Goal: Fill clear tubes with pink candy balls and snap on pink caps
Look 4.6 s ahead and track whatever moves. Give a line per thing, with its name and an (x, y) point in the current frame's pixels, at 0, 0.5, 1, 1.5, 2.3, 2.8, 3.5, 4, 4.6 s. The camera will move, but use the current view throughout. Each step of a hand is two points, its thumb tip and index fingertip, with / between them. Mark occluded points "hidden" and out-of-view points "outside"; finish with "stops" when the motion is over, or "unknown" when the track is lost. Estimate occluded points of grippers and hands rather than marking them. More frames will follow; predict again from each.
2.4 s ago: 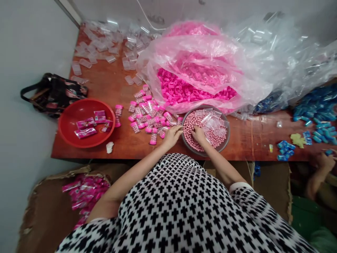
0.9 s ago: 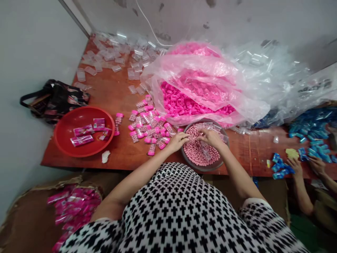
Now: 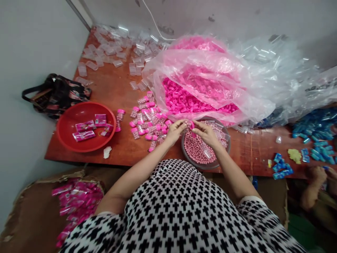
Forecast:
clear plastic candy tube: (187, 126) (193, 133) (192, 138) (194, 141) (147, 120) hidden hidden hidden hidden
pink tube cap: (192, 124) (197, 131) (195, 136) (198, 139) (154, 116) hidden hidden hidden hidden
clear plastic candy tube: hidden hidden hidden hidden hidden (205, 127) (203, 134) (196, 140) (194, 142)
left hand: (188, 125)/(189, 122) (194, 135)/(196, 131) (193, 137)/(194, 133) (194, 140)/(195, 136) (153, 122)/(153, 116) (170, 131)/(173, 127) (187, 138)/(189, 134) (195, 142)/(196, 136) (189, 141)/(190, 135)
right hand: (192, 129)/(190, 122) (197, 136)/(196, 131) (196, 140)/(196, 137) (202, 139)/(196, 138) (180, 104)/(178, 101) (204, 127)/(205, 126) (201, 136)/(202, 130) (198, 143)/(198, 137) (194, 140)/(196, 138)

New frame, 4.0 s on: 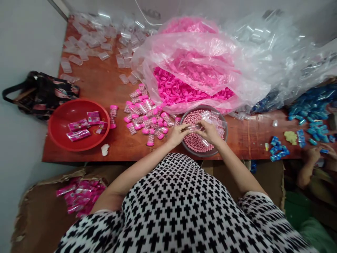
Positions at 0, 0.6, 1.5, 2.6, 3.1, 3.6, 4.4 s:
clear plastic candy tube: (193, 129) (191, 131) (198, 129) (167, 114) (179, 119) (185, 126) (183, 123)
pink tube cap: hidden hidden hidden (175, 98) (195, 112) (189, 125) (187, 120)
left hand: (191, 131)/(192, 125) (186, 130)/(187, 124) (195, 129)/(198, 126) (169, 114)/(171, 111) (181, 119)/(183, 116) (186, 125)/(189, 122) (183, 123)/(185, 118)
right hand: (194, 131)/(194, 125) (191, 129)/(193, 127) (199, 132)/(200, 131) (175, 100)/(173, 97) (192, 116)/(190, 113) (189, 127)/(188, 125) (193, 124)/(190, 116)

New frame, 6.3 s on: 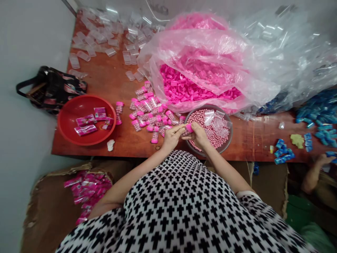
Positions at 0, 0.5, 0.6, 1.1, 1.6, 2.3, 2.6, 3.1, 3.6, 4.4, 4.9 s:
clear plastic candy tube: (186, 131) (180, 130) (167, 122) hidden hidden hidden hidden hidden hidden hidden hidden
pink tube cap: (189, 128) (184, 126) (174, 120) hidden hidden hidden hidden hidden hidden hidden hidden
clear plastic candy tube: hidden hidden hidden (211, 117) (197, 131) (200, 128) (203, 127) (200, 129) (182, 117) (172, 111) (169, 108)
left hand: (186, 128)/(188, 125) (178, 126)/(179, 123) (169, 121)/(170, 117) (185, 127)/(186, 122) (189, 129)/(190, 127) (199, 126)/(201, 124) (202, 128)/(203, 125) (196, 129)/(199, 128) (185, 117)/(186, 115) (174, 109)/(174, 108) (172, 106)/(173, 104)
right hand: (191, 124)/(188, 127) (188, 124)/(184, 125) (193, 125)/(190, 125) (210, 122)/(207, 120) (197, 131)/(195, 131) (197, 130)/(201, 124) (203, 131)/(202, 126) (201, 132)/(203, 133) (187, 86)/(189, 84) (180, 75)/(184, 75) (182, 74)/(182, 72)

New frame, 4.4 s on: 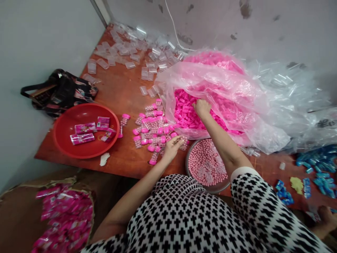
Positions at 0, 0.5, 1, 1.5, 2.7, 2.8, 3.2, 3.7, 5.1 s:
clear plastic candy tube: (181, 141) (180, 137) (192, 148) (196, 155) (190, 154) (189, 151) (165, 139) hidden hidden
pink tube cap: hidden (200, 103) (198, 147) (199, 153) (195, 151) (194, 148) (169, 135) hidden hidden
clear plastic candy tube: hidden hidden hidden hidden hidden hidden (223, 153) (215, 149) (209, 153)
left hand: (184, 140)/(184, 137) (184, 138)/(183, 133) (194, 150)/(195, 146) (200, 156)/(200, 151) (191, 154)/(191, 148) (190, 153)/(188, 146) (170, 142)/(167, 136) (205, 159)/(207, 156) (203, 166)/(203, 166)
right hand: (194, 103)/(198, 103) (198, 107)/(198, 104) (200, 151)/(196, 146) (203, 157)/(198, 150) (201, 150)/(191, 153) (209, 151)/(200, 150) (222, 153)/(222, 149) (217, 154)/(213, 147) (211, 154)/(208, 153)

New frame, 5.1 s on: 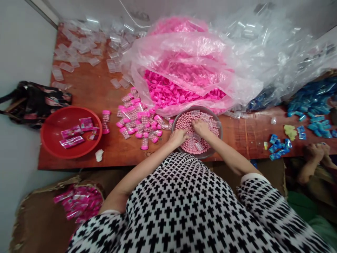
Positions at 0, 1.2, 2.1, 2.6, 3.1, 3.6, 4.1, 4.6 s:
clear plastic candy tube: (193, 125) (182, 123) (161, 119) (168, 119) (173, 125) (172, 123) (176, 127) (171, 125)
pink tube cap: hidden hidden (167, 92) (170, 115) (177, 123) (175, 120) (180, 124) (173, 121)
left hand: (187, 137)/(188, 137) (181, 126)/(183, 123) (160, 117)/(163, 113) (168, 120)/(170, 115) (173, 126)/(177, 122) (171, 122)/(174, 117) (175, 127)/(178, 123) (170, 122)/(173, 119)
right hand: (195, 125)/(192, 126) (188, 115)/(186, 111) (164, 93)/(167, 92) (170, 118)/(170, 115) (178, 127)/(180, 126) (178, 124)/(176, 119) (179, 121)/(176, 127) (173, 113)/(166, 124)

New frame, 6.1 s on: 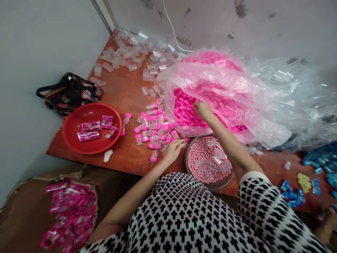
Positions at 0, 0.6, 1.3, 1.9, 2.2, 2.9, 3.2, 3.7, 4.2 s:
clear plastic candy tube: hidden hidden hidden hidden hidden hidden (231, 150) (222, 151) (209, 157)
left hand: (183, 144)/(186, 141) (178, 142)/(181, 140) (184, 145)/(187, 143) (186, 154)/(189, 151) (184, 155)/(188, 153) (189, 155)/(192, 153) (190, 155)/(193, 153) (201, 155)/(203, 150) (210, 159)/(211, 156)
right hand: (195, 103)/(193, 103) (195, 94)/(196, 91) (206, 105)/(202, 102) (192, 123)/(191, 120) (192, 122)/(189, 117) (237, 125)/(236, 120) (229, 147)/(227, 145) (219, 150)/(220, 148) (211, 160)/(209, 153)

